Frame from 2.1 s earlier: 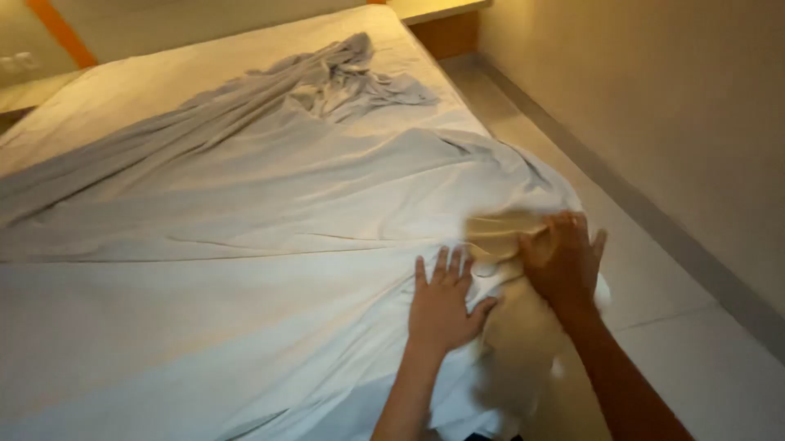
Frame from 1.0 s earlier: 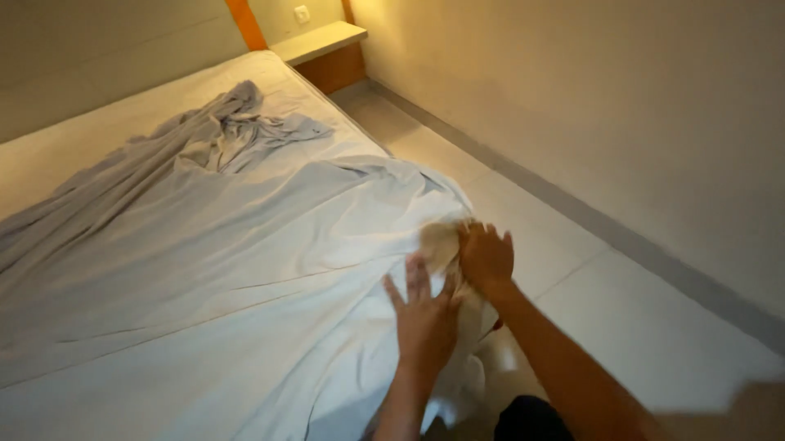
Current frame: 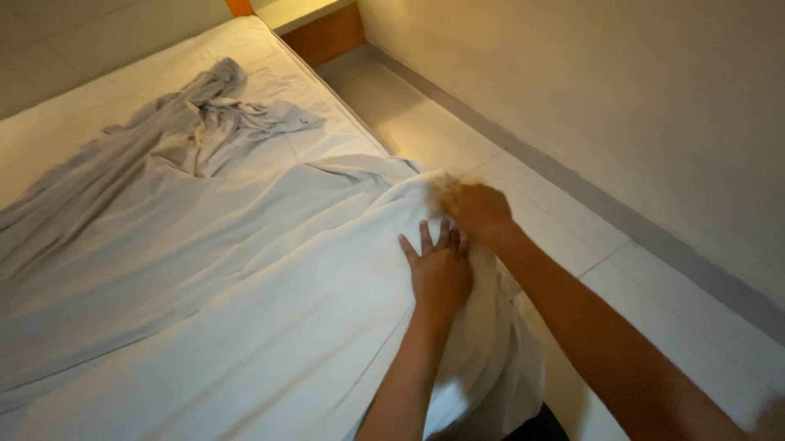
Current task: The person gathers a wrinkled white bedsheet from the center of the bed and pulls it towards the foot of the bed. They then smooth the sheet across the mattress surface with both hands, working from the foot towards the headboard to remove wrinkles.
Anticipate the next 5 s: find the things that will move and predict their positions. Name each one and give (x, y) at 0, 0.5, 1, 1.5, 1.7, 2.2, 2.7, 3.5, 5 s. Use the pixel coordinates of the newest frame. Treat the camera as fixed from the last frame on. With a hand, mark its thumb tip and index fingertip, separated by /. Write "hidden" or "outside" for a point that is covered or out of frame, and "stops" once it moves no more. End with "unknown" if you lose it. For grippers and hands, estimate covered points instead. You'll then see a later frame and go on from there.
wrinkled white bedsheet: (245, 263) (242, 284) (224, 295) (183, 303) (163, 307) (154, 297) (166, 285) (170, 301) (332, 249)
left hand: (464, 256)/(458, 229) (464, 271)/(457, 248) (500, 287)/(491, 251) (446, 218)/(424, 187) (360, 195)/(340, 161) (255, 208)/(245, 192) (248, 253)/(245, 250) (298, 274)/(283, 259) (621, 230)/(585, 205)
right hand: (442, 199)/(452, 200) (472, 275)/(492, 243) (493, 341)/(541, 318) (458, 306)/(489, 274) (389, 286)/(405, 247) (277, 287)/(283, 241) (245, 321)/(259, 271) (348, 333)/(363, 301) (643, 281)/(641, 277)

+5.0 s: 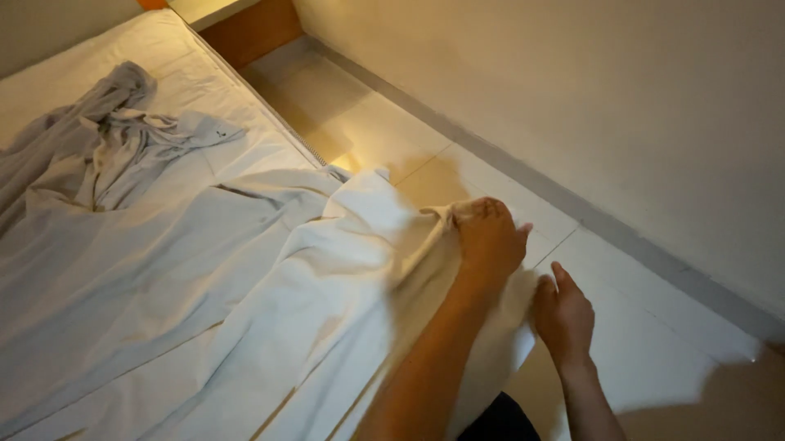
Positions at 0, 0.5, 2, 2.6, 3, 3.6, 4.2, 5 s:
wrinkled white bedsheet: (227, 282) (198, 281) (148, 360) (58, 397) (99, 361) (98, 363) (45, 412) outside
left hand: (526, 225)/(493, 201) (413, 205)/(391, 180) (348, 281)/(321, 252) (161, 395)/(136, 372) (172, 387)/(139, 369) (131, 412)/(101, 401) (130, 414)/(92, 408) (52, 330)/(17, 306)
right hand: (549, 276)/(551, 268) (428, 280)/(440, 263) (371, 300)/(384, 260) (232, 347)/(222, 326) (234, 343)/(208, 325) (184, 347)/(155, 316) (194, 342)/(173, 316) (46, 295)/(3, 279)

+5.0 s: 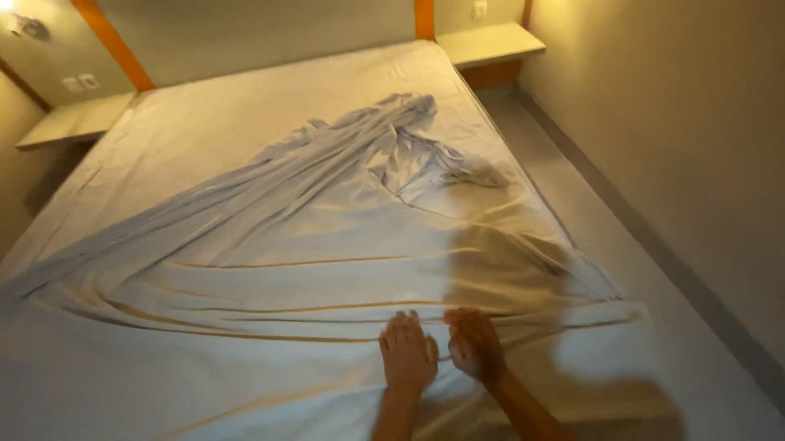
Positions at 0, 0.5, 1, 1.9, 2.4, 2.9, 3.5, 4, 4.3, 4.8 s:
left hand: (430, 339)/(410, 312) (391, 276)/(360, 234) (387, 255)/(339, 184) (633, 141)/(573, 76) (628, 86)/(571, 33) (664, 46)/(609, 6) outside outside outside outside
right hand: (459, 331)/(449, 316) (432, 219)/(415, 165) (478, 198)/(461, 120) outside outside outside outside outside outside outside

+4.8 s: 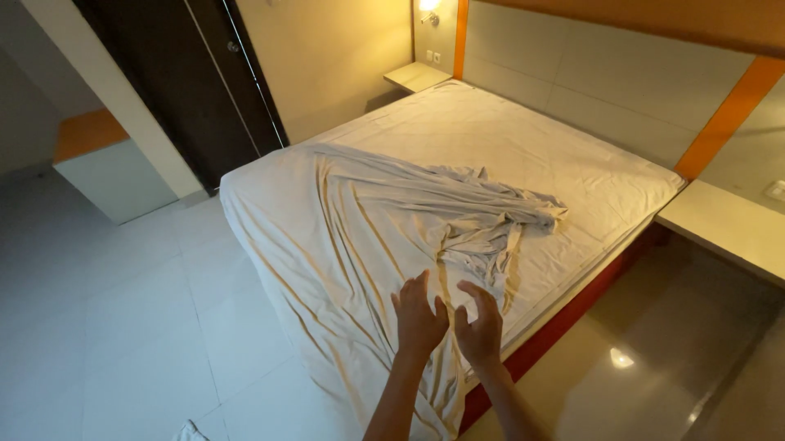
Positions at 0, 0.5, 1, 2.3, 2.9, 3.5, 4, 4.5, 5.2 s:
left hand: (438, 300)/(424, 271) (479, 276)/(467, 247) (491, 247)/(478, 225) (510, 225)/(495, 204) (508, 196)/(496, 183) (483, 199)/(463, 186) (478, 196)/(454, 187) (484, 190)/(463, 184) (496, 183)/(478, 177)
right hand: (463, 307)/(462, 285) (500, 281)/(501, 260) (522, 250)/(522, 231) (540, 217)/(535, 200) (545, 174)/(540, 155) (494, 176)/(487, 152) (515, 168)/(494, 148) (511, 152)/(497, 137) (521, 155)/(508, 141)

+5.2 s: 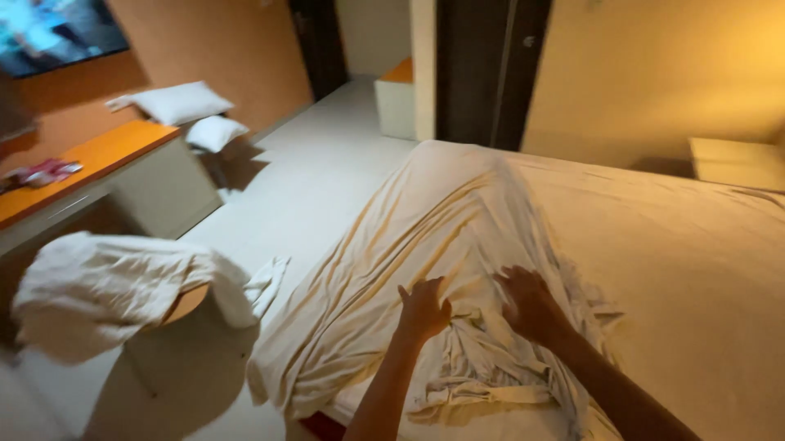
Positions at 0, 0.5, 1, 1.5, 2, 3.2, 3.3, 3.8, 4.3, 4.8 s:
wrinkled white bedsheet: (442, 276) (442, 276) (442, 276) (442, 276) (442, 276) (442, 276) (442, 276) (442, 276) (442, 276) (444, 295)
left hand: (449, 303)/(441, 279) (451, 316)/(455, 288) (463, 326)/(463, 299) (497, 346)/(488, 318) (486, 357)/(475, 328) (435, 336)/(428, 309) (434, 330)/(426, 304) (443, 319)/(428, 296) (456, 344)/(444, 322) (469, 348)/(463, 330)
right hand: (505, 308)/(498, 275) (492, 335)/(490, 299) (506, 342)/(502, 308) (535, 357)/(524, 323) (535, 350)/(525, 318) (487, 338)/(480, 306) (487, 329)/(481, 298) (475, 294)/(474, 270) (474, 326)/(474, 305) (473, 342)/(478, 325)

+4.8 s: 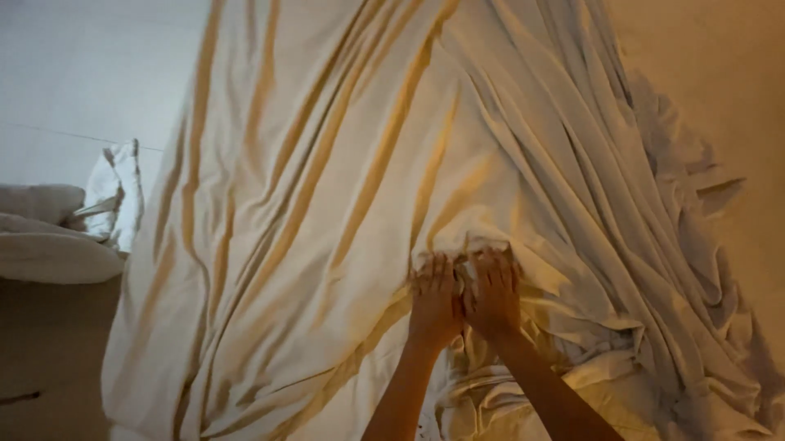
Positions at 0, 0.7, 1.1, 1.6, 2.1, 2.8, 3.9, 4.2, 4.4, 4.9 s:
wrinkled white bedsheet: (405, 196) (414, 226) (428, 231) (430, 233) (435, 237) (429, 227) (430, 214) (429, 210) (425, 210) (430, 217)
left hand: (461, 293)/(447, 260) (456, 292)/(443, 256) (457, 298)/(448, 266) (461, 303)/(449, 275) (460, 312)/(452, 281) (463, 325)/(449, 293) (466, 314)/(453, 280) (465, 316)/(453, 284) (464, 320)/(453, 285) (465, 297)/(457, 269)
right hand: (468, 286)/(475, 255) (470, 292)/(470, 265) (479, 300)/(479, 275) (484, 304)/(480, 278) (486, 307)/(481, 283) (481, 316)/(489, 285) (468, 310)/(476, 281) (468, 313)/(477, 284) (471, 311)/(478, 284) (474, 295)/(476, 268)

